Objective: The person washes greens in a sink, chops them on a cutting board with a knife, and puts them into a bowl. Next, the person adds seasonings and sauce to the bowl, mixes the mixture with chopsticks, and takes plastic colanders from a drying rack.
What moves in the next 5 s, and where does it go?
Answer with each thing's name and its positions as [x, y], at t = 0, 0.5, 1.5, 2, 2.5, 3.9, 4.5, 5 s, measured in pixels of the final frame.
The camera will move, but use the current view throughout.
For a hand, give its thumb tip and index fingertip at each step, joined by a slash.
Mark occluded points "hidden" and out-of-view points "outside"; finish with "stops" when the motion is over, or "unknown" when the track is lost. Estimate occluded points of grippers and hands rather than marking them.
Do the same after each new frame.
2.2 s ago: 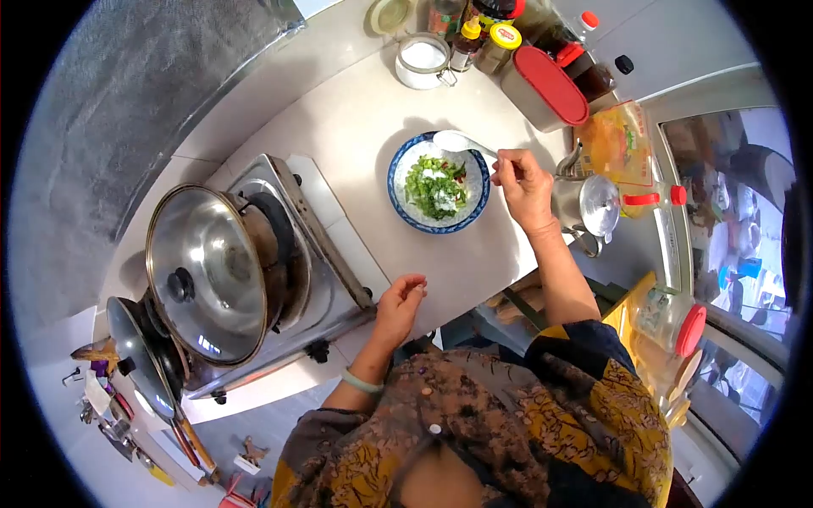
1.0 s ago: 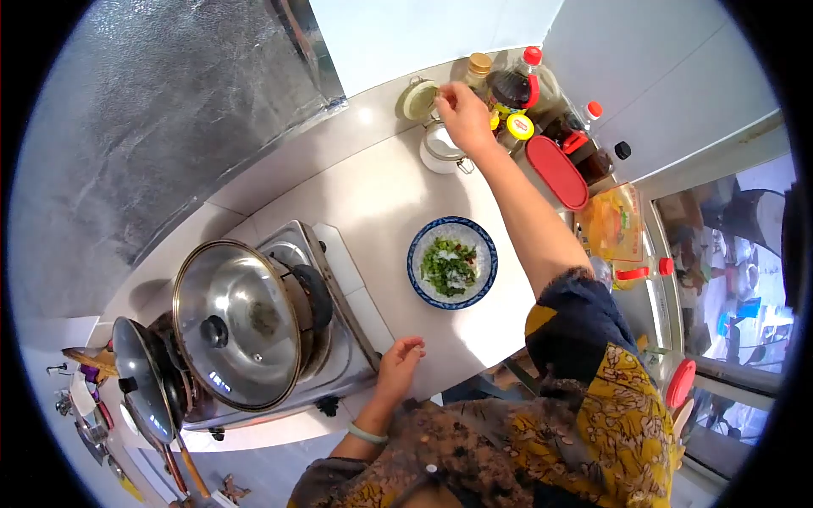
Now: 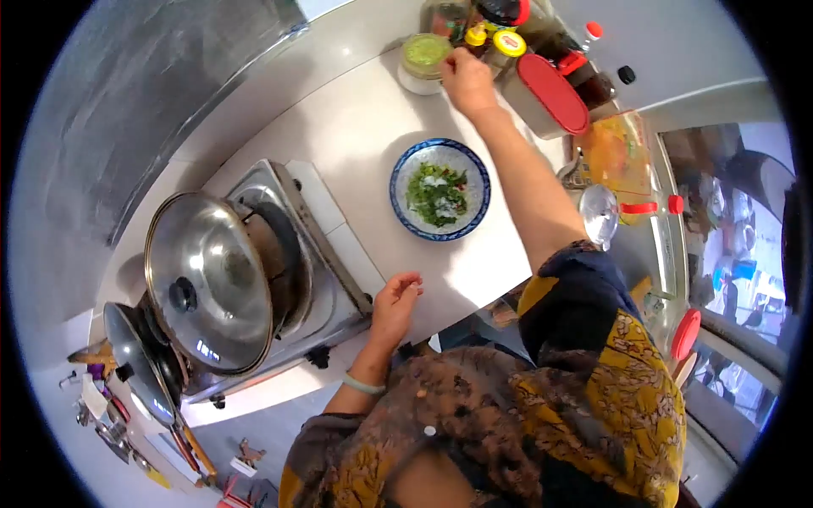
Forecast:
dark sauce bottle with red handle: [567, 53] [567, 53] [570, 49] [571, 34] [652, 48] [561, 325] [534, 295] [518, 274]
red bottle cap: [593, 30] [593, 30] [593, 30] [589, 10] outside [557, 280] [463, 296] [413, 303]
left hand: [414, 286]/[418, 278] [441, 276]/[438, 261] [444, 275]/[441, 250] [447, 292]/[444, 269] [454, 292]/[453, 265] [558, 286]/[547, 259] [502, 196]/[474, 229] [401, 277]/[417, 304]
right hand: [440, 62]/[449, 61] [487, 205]/[497, 212] [564, 56]/[568, 59] [578, 39]/[572, 43] [670, 53]/[661, 63] [560, 327]/[562, 320] [534, 302]/[542, 292] [516, 267]/[526, 262]

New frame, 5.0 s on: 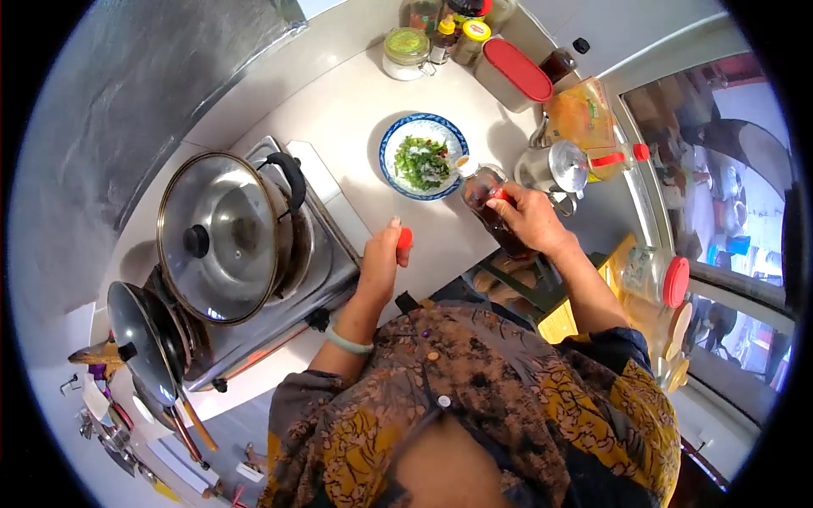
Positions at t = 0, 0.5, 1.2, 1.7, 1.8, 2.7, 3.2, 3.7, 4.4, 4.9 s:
dark sauce bottle with red handle: [495, 208] [486, 210] [478, 210] [477, 203] [478, 202] [472, 202] [467, 201] [468, 203] [480, 205] [491, 214]
red bottle cap: [404, 239] [391, 252] [383, 253] [381, 251] [382, 250] [378, 252] [384, 234] [404, 211] [442, 169] [469, 177]
left hand: [392, 219]/[408, 246] [384, 235]/[399, 255] [378, 237]/[396, 258] [379, 236]/[396, 258] [380, 235]/[396, 258] [379, 236]/[394, 259] [384, 223]/[397, 234] [399, 176]/[406, 173] [446, 177]/[442, 169] [451, 194]/[457, 169]
right hand: [492, 203]/[503, 201] [478, 195]/[490, 194] [466, 192]/[480, 192] [468, 184]/[482, 183] [469, 183]/[483, 184] [461, 183]/[474, 183] [467, 188]/[478, 189] [475, 198]/[484, 200] [484, 217]/[492, 208] [494, 230]/[500, 220]

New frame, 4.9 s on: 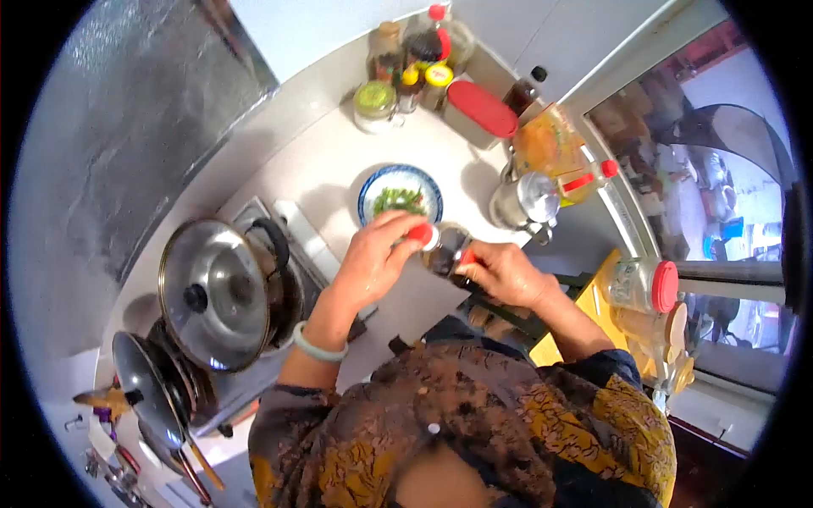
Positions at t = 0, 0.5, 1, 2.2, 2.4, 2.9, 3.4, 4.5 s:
dark sauce bottle with red handle: [457, 258] [475, 184] [491, 35] [481, 64] [480, 67] [480, 67] [480, 67] hidden
red bottle cap: [419, 234] [485, 130] outside [493, 40] [484, 40] [484, 40] [484, 40] hidden
blue-rimmed bowl of chopped greens: [400, 203] [400, 203] [400, 203] [400, 203] [400, 203] [397, 204] [397, 213] [257, 490]
left hand: [417, 245]/[420, 221] [381, 263]/[366, 228] [381, 300]/[382, 286] [390, 303]/[390, 292] [384, 313]/[385, 298] [316, 410]/[316, 388] [323, 463]/[319, 451] outside
right hand: [462, 272]/[469, 262] [504, 183]/[503, 179] [510, 33]/[509, 35] [485, 71]/[491, 68] [463, 138]/[473, 124] [427, 223]/[416, 222] [422, 228]/[413, 227] [277, 482]/[272, 475]

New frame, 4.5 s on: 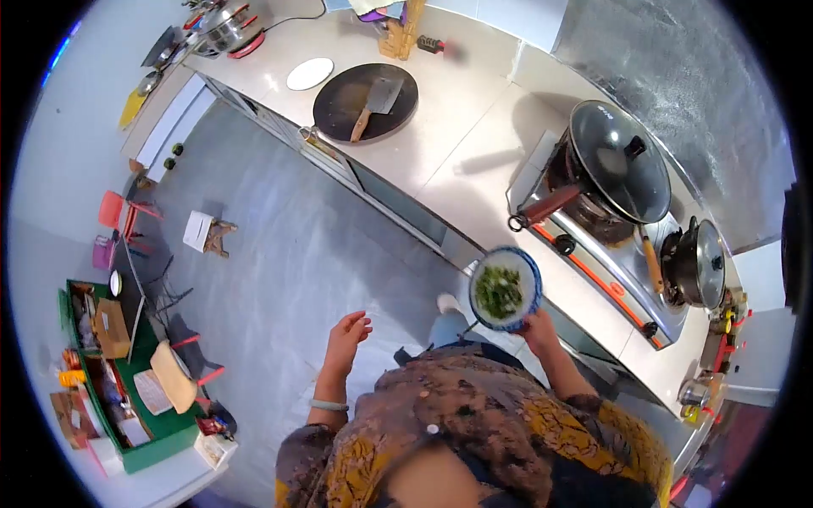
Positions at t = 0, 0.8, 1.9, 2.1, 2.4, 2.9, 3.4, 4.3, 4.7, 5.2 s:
blue-rimmed bowl of chopped greens: [504, 288] [440, 137] [451, 129] stops
left hand: [360, 320]/[363, 313] [246, 342]/[250, 346] [169, 177]/[171, 182] [166, 194]/[168, 202] [161, 184]/[162, 190] [163, 85]/[164, 86] [177, 35]/[179, 34] outside stops
right hand: [524, 316]/[517, 305] [438, 161]/[441, 160] [326, 71]/[343, 62] [266, 58]/[279, 47] [218, 72]/[228, 65] [209, 83]/[217, 80] [208, 60]/[216, 58] [202, 59]/[208, 60] stops

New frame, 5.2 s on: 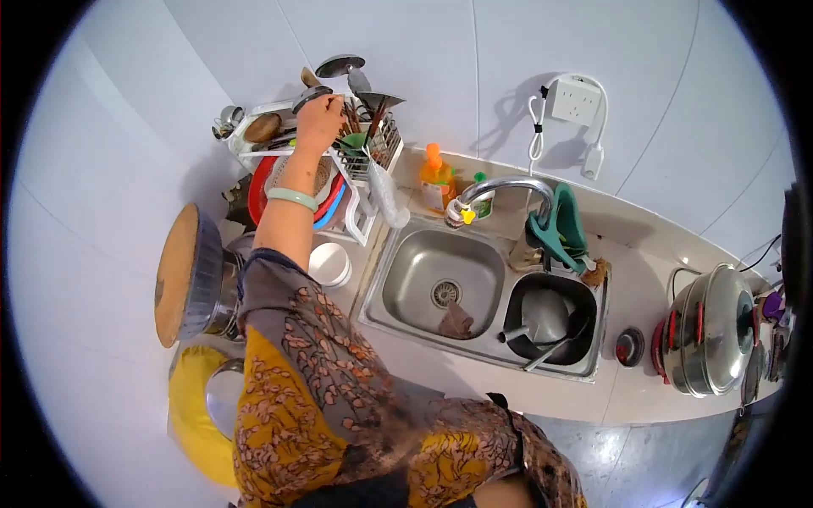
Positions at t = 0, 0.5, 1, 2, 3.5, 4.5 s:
pair of wooden chopsticks: [343, 117] [330, 104] [549, 427] hidden hidden hidden
left hand: [342, 98]/[342, 104] [304, 67]/[306, 69] [523, 388]/[524, 379] unknown
right hand: [525, 387]/[528, 381] [538, 424]/[541, 420] [564, 478]/[567, 471] unknown

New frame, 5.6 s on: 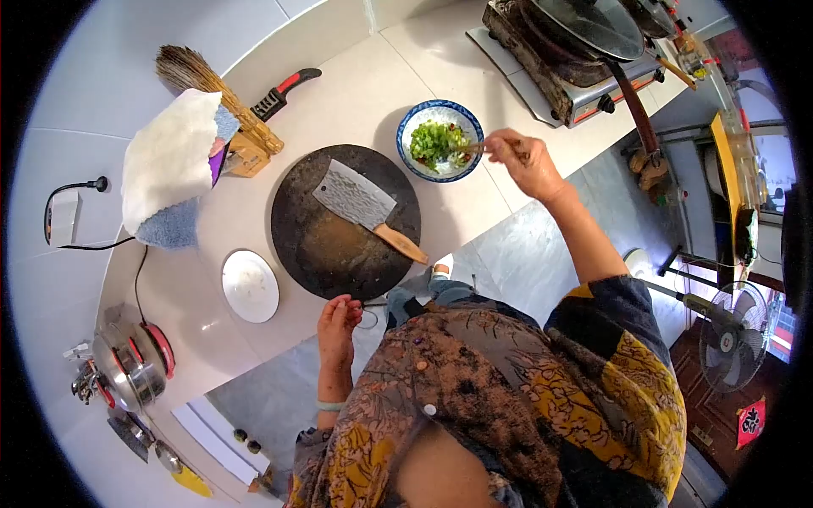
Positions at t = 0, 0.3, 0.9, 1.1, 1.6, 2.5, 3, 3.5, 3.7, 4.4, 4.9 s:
pair of wooden chopsticks: [486, 149] [508, 135] [485, 147] [502, 134] [469, 166] [473, 178] [500, 170] [470, 155] [491, 160] [492, 155] [484, 133]
left hand: [341, 302]/[347, 297] [344, 304]/[351, 300] [348, 308]/[355, 305] [348, 309]/[355, 305] [352, 301]/[359, 298] [354, 302]/[360, 298] [357, 302]/[364, 298] stops
right hand: [494, 143]/[489, 146] [525, 127]/[516, 128] [499, 139]/[488, 141] [515, 129]/[506, 131] [484, 161]/[473, 160] [486, 173]/[477, 171] [508, 167]/[501, 168] [472, 152]/[465, 151] [492, 158]/[485, 157] [497, 160]/[492, 155] [481, 131]/[477, 131]

